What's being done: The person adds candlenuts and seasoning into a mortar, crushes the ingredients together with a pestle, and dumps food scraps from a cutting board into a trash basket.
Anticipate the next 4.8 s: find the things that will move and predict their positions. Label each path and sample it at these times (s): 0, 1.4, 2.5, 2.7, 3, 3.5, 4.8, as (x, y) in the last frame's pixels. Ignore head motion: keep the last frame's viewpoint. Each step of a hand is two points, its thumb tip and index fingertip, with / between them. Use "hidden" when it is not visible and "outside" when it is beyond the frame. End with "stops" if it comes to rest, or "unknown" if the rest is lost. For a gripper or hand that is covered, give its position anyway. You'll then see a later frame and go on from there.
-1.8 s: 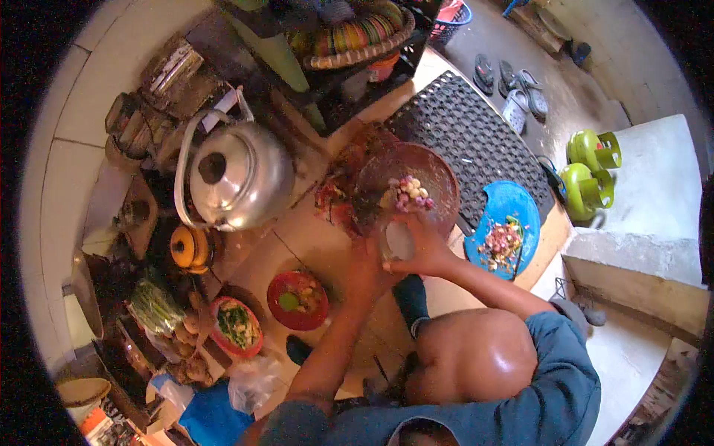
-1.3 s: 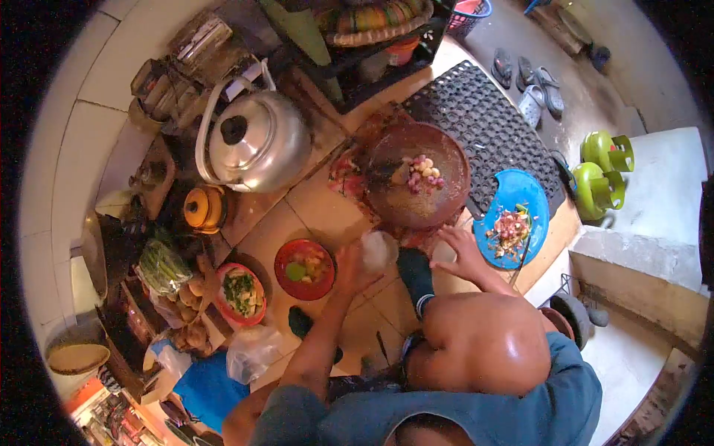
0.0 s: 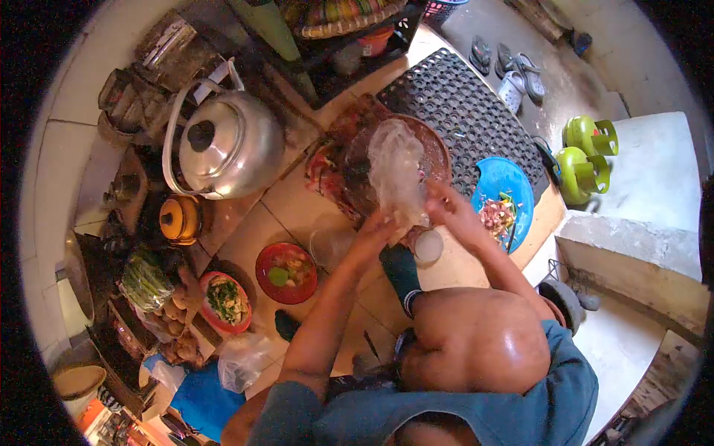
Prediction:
clear plastic bag of candlenuts: (396, 178) (404, 193) (406, 191) (406, 191) (407, 191) (408, 193) (458, 201)
left hand: (400, 221)/(396, 201) (398, 222)/(403, 211) (401, 217)/(406, 207) (400, 219)/(403, 207) (401, 218)/(403, 206) (404, 213)/(411, 205) (461, 226)/(464, 216)
right hand: (426, 206)/(429, 187) (437, 220)/(427, 196) (440, 220)/(427, 198) (441, 218)/(428, 197) (441, 218)/(428, 195) (434, 207)/(427, 200) (483, 210)/(477, 198)

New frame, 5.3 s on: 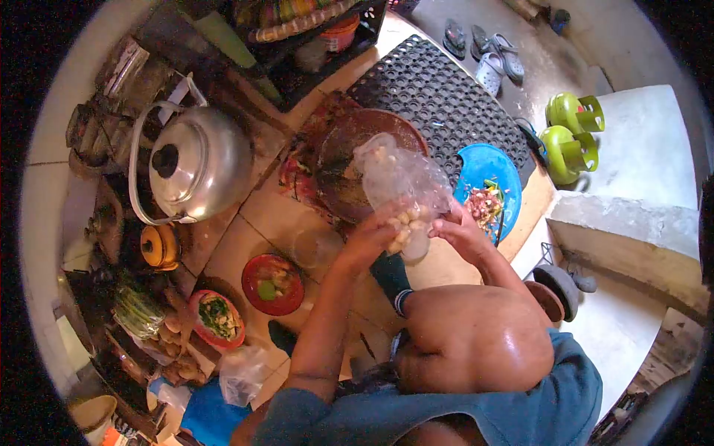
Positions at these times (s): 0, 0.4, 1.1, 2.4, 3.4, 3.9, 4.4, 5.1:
clear plastic bag of candlenuts: (403, 192) (396, 196) (390, 189) (387, 194) (403, 194) (414, 235) (405, 207) (392, 205)
left hand: (400, 232)/(410, 202) (392, 231)/(399, 203) (391, 222)/(399, 204) (389, 216)/(394, 203) (397, 208)/(402, 212) (400, 242)/(396, 227) (386, 237)/(388, 220) (383, 232)/(383, 215)
right hand: (436, 221)/(430, 195) (419, 236)/(418, 203) (417, 227)/(416, 194) (407, 221)/(410, 194) (447, 187)/(440, 179) (426, 224)/(416, 215) (454, 184)/(439, 180) (422, 207)/(409, 200)

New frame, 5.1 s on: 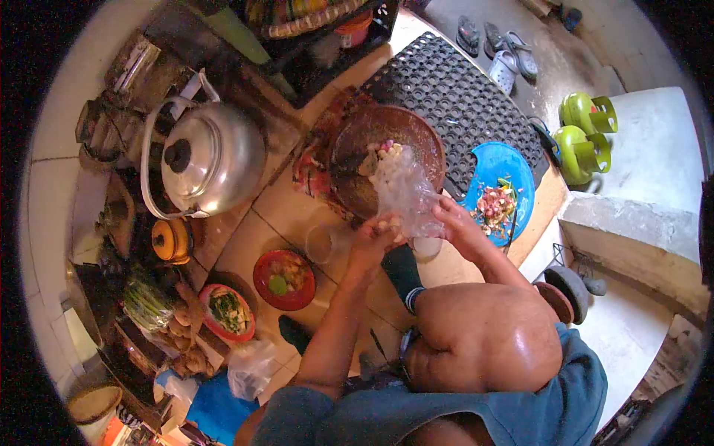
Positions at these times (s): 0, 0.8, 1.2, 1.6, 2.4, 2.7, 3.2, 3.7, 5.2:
clear plastic jar: (325, 244) (325, 244) (325, 244) (325, 244) (325, 244) (325, 244) (345, 256) (331, 259) hidden
translucent white jar lid: (426, 246) (426, 246) (426, 246) (426, 246) (427, 243) (417, 250) (357, 254) (336, 250) hidden
clear plastic bag of candlenuts: (406, 203) (407, 195) (406, 198) (399, 212) (349, 248) hidden hidden hidden hidden
left hand: (396, 230)/(397, 213) (391, 220)/(389, 209) (389, 218)/(396, 210) (406, 240)/(401, 221) (348, 246)/(349, 243) (358, 247)/(359, 245) (324, 262)/(319, 245) (328, 257)/(323, 250) (337, 224)/(337, 213)
right hand: (437, 205)/(424, 198) (436, 206)/(429, 193) (438, 208)/(431, 193) (423, 233)/(414, 222) (431, 257)/(421, 230) (416, 270)/(412, 231) (374, 274)/(353, 243) (352, 276)/(326, 249) (356, 33)/(367, 28)

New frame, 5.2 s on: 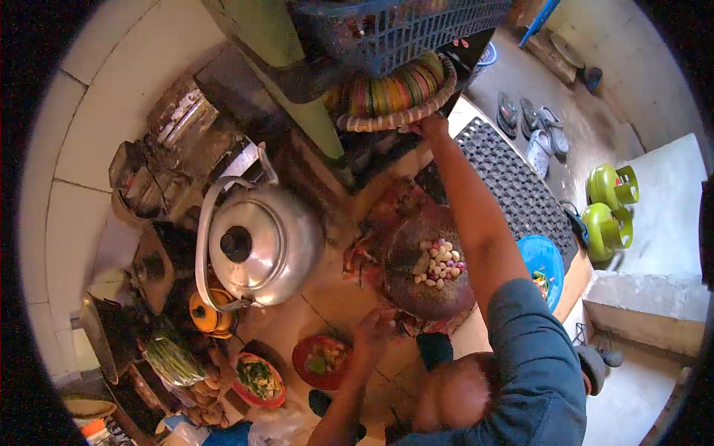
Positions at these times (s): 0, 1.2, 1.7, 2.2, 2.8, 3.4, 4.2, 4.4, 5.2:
orange plastic tub: (411, 127) (498, 181) (478, 185) (483, 186) (487, 185) (481, 184) (482, 185) (484, 184) (478, 182)
round orange lid: hidden (513, 170) (525, 171) (544, 195) stops
small green plastic spoon: hidden hidden hidden (483, 189) (473, 195) (487, 222) (479, 193) (488, 190) (468, 199)
left hand: (390, 322)/(390, 312) (492, 210)/(487, 184) (457, 201)/(445, 178) (457, 200)/(443, 190) (461, 202)/(450, 191) (455, 200)/(444, 193) stops
right hand: (412, 116)/(421, 111) (507, 190)/(507, 178) (518, 182)/(522, 168) (496, 196)/(496, 191) (479, 196)/(477, 197) (506, 235)/(500, 223) (498, 194)/(493, 191) (511, 196)/(504, 191) (479, 198)/(475, 194)

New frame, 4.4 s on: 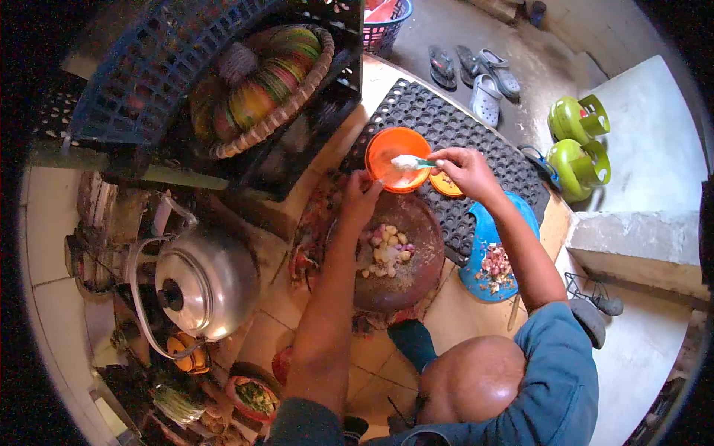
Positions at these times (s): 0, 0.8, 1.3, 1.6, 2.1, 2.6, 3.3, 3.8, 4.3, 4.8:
small green plastic spoon: (412, 163) (395, 176) (414, 199) (418, 157) (397, 176) (419, 185) (400, 174) (420, 163) (411, 157) (388, 162)
right hand: (440, 163)/(432, 159) (406, 172)/(403, 169) (442, 209)/(433, 201) (439, 175)/(429, 165) (412, 172)/(406, 169) (448, 192)/(439, 184) (405, 170)/(404, 169) (446, 165)/(438, 161) (434, 170)/(425, 159) (401, 166)/(397, 162)

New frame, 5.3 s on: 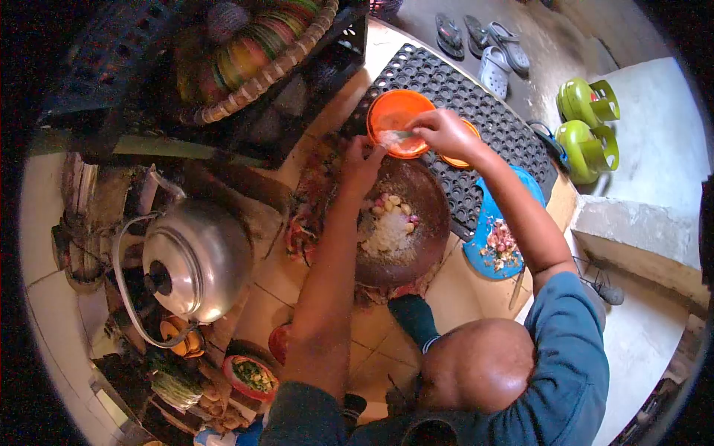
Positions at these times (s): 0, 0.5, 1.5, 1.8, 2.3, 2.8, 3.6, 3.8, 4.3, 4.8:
round orange lid: (461, 146) (461, 146) (461, 146) (461, 146) (461, 146) (455, 144) (485, 129) (452, 120) (404, 118) (404, 119)
small green plastic spoon: (396, 136) (417, 193) (420, 167) (418, 117) (403, 118) (403, 118) (403, 118) (403, 118) hidden hidden
stone pestle: hidden hidden hidden (353, 230) (388, 257) (358, 254) (350, 265) (355, 264) (358, 266) (401, 242)
left hand: (383, 145)/(373, 143) (384, 146)/(376, 145) (373, 161)/(359, 144) (350, 245)/(349, 217) (380, 276)/(368, 246) (356, 269)/(339, 243) (353, 283)/(332, 261) (360, 283)/(336, 263) (359, 288)/(340, 270) (418, 279)/(402, 264)
right hand: (419, 131)/(410, 127) (456, 206)/(443, 192) (456, 177)/(447, 165) (445, 145)/(439, 124) (469, 164)/(481, 145) (446, 164)/(476, 125) (506, 130)/(508, 121) (476, 116)/(474, 105) (424, 105)/(433, 96) (404, 252)/(404, 237)

